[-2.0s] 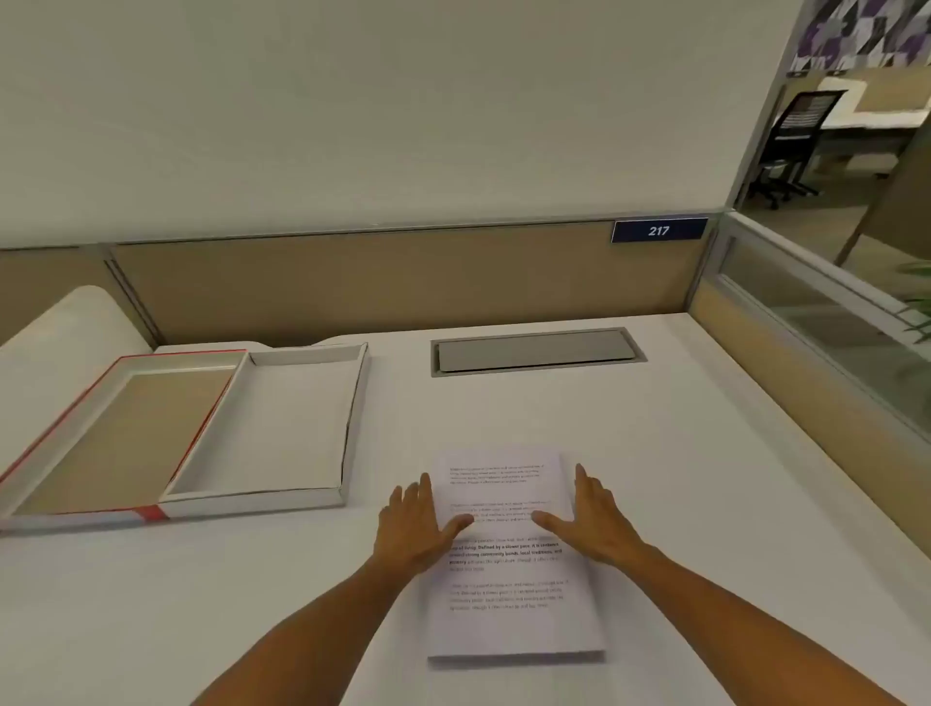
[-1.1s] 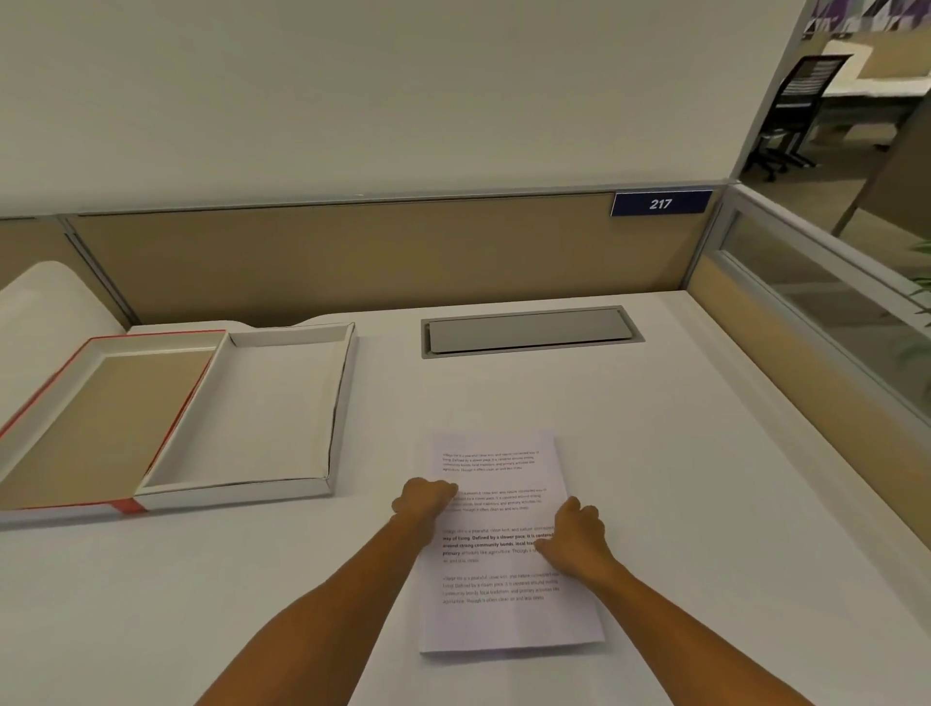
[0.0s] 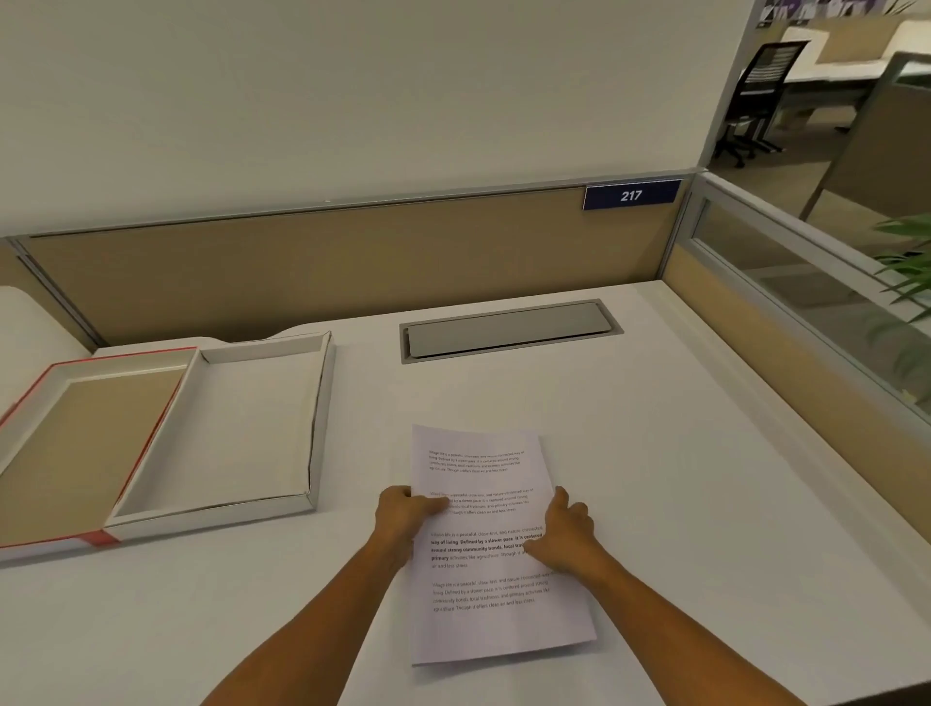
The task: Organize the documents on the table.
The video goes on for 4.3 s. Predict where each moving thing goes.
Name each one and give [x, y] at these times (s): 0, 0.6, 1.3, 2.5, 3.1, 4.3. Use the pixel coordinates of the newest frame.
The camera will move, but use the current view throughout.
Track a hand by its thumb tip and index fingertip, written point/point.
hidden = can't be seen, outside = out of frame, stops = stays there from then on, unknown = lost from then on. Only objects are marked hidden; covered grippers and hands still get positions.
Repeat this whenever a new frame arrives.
stack of printed documents: [492, 536] [491, 514] [474, 489] [480, 486] [476, 481] [462, 468]
left hand: [450, 510]/[441, 502] [452, 480]/[443, 462] [421, 490]/[409, 459] [412, 510]/[397, 469] [405, 510]/[395, 474] [389, 486]/[388, 471]
right hand: [518, 542]/[563, 487] [544, 468]/[569, 457] [510, 477]/[513, 449] [537, 494]/[538, 461] [540, 493]/[533, 463] [531, 472]/[520, 466]

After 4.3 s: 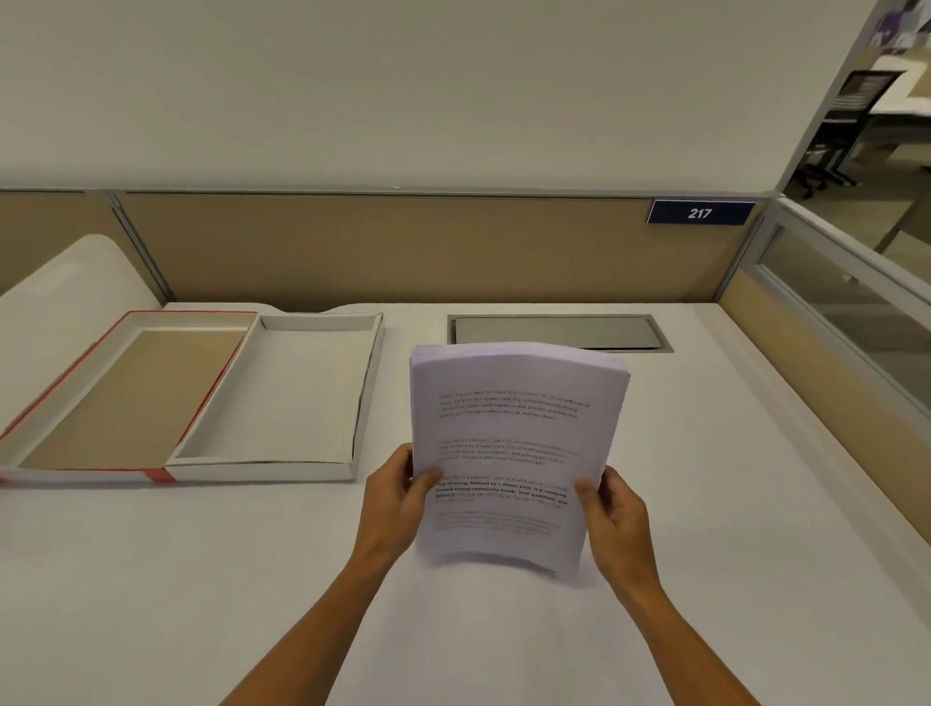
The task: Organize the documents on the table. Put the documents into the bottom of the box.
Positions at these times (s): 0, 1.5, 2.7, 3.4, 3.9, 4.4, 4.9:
stack of printed documents: [512, 460] [285, 361] [293, 377] stops
left hand: [437, 467]/[438, 453] [246, 352]/[238, 356] [265, 371]/[253, 372] [259, 379]/[252, 381] [263, 371]/[256, 378] [268, 367]/[260, 375] [281, 364]/[257, 362]
right hand: [580, 475]/[569, 467] [343, 353]/[345, 354] [337, 358]/[341, 361] [336, 367]/[340, 371] [330, 364]/[338, 370] [324, 368]/[330, 373] [320, 358]/[360, 348]

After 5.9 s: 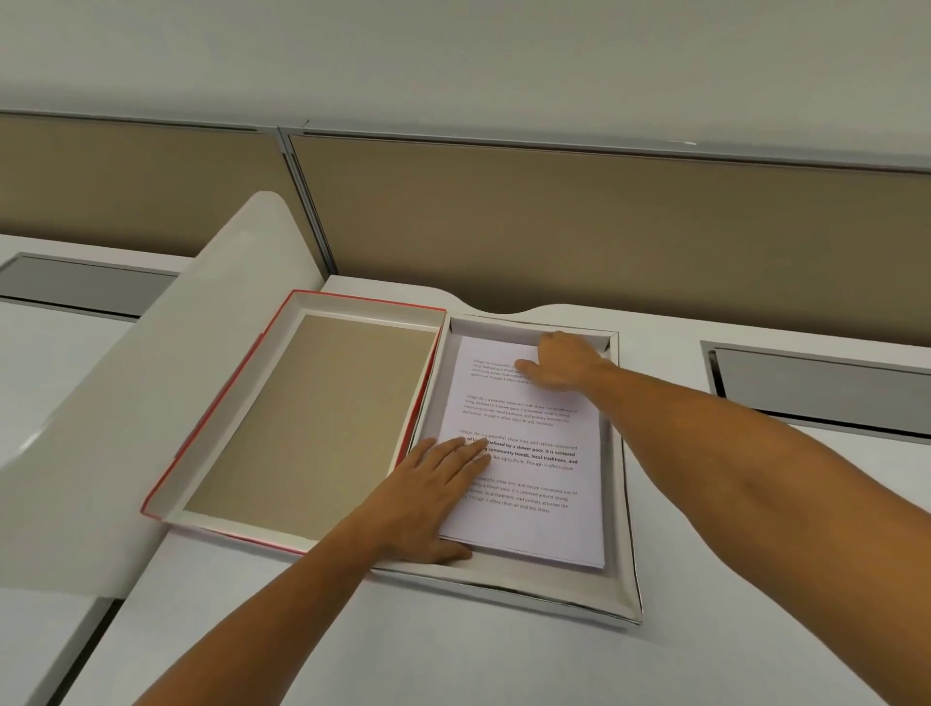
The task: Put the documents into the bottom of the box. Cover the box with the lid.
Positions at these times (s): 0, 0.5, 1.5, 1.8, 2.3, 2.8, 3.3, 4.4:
red-edged box lid: [313, 419] [313, 419] [313, 419] [313, 419] [313, 419] [306, 431] [282, 415] [420, 419]
left hand: [476, 546]/[486, 453] [475, 544]/[487, 454] [479, 542]/[489, 446] [444, 503]/[427, 432] [283, 517]/[215, 546] [269, 536]/[230, 533] [276, 527]/[206, 500] [334, 524]/[318, 504]
right hand: [519, 359]/[546, 352] [510, 366]/[540, 344] [522, 360]/[546, 319] [473, 388]/[495, 339] [354, 464]/[370, 394] [328, 486]/[354, 413] [320, 445]/[366, 398] [443, 419]/[451, 395]

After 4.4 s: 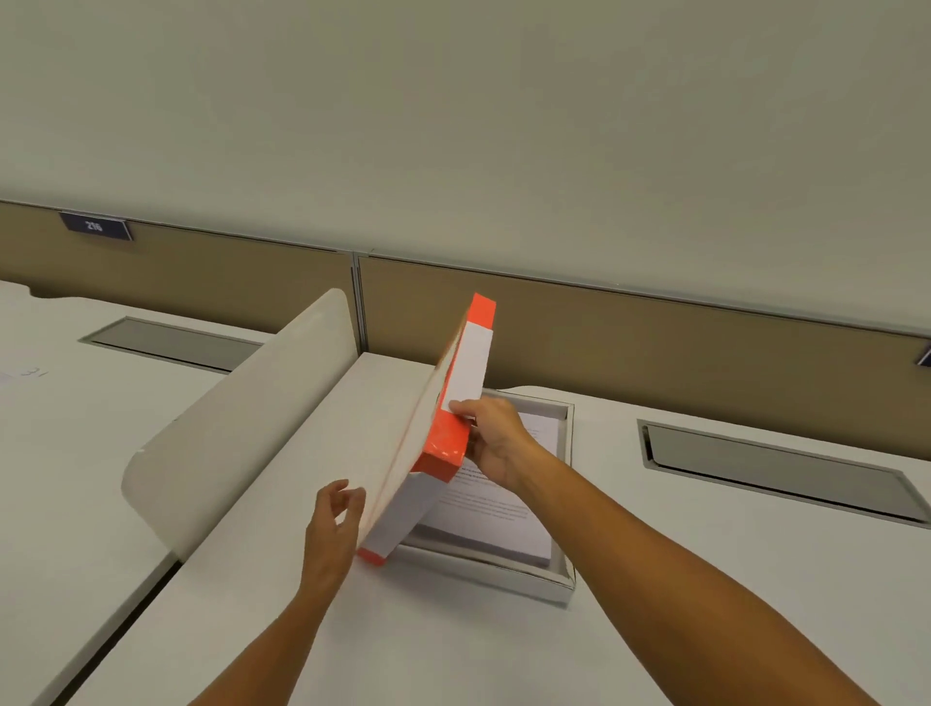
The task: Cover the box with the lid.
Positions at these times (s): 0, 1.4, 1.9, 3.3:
red-edged box lid: [429, 429] [484, 446] [490, 461] [491, 474]
left hand: [364, 493]/[351, 486] [416, 470]/[398, 456] [425, 473]/[408, 459] [496, 474]/[475, 435]
right hand: [449, 409]/[454, 401] [530, 487]/[575, 449] [533, 506]/[579, 473] [506, 482]/[531, 448]

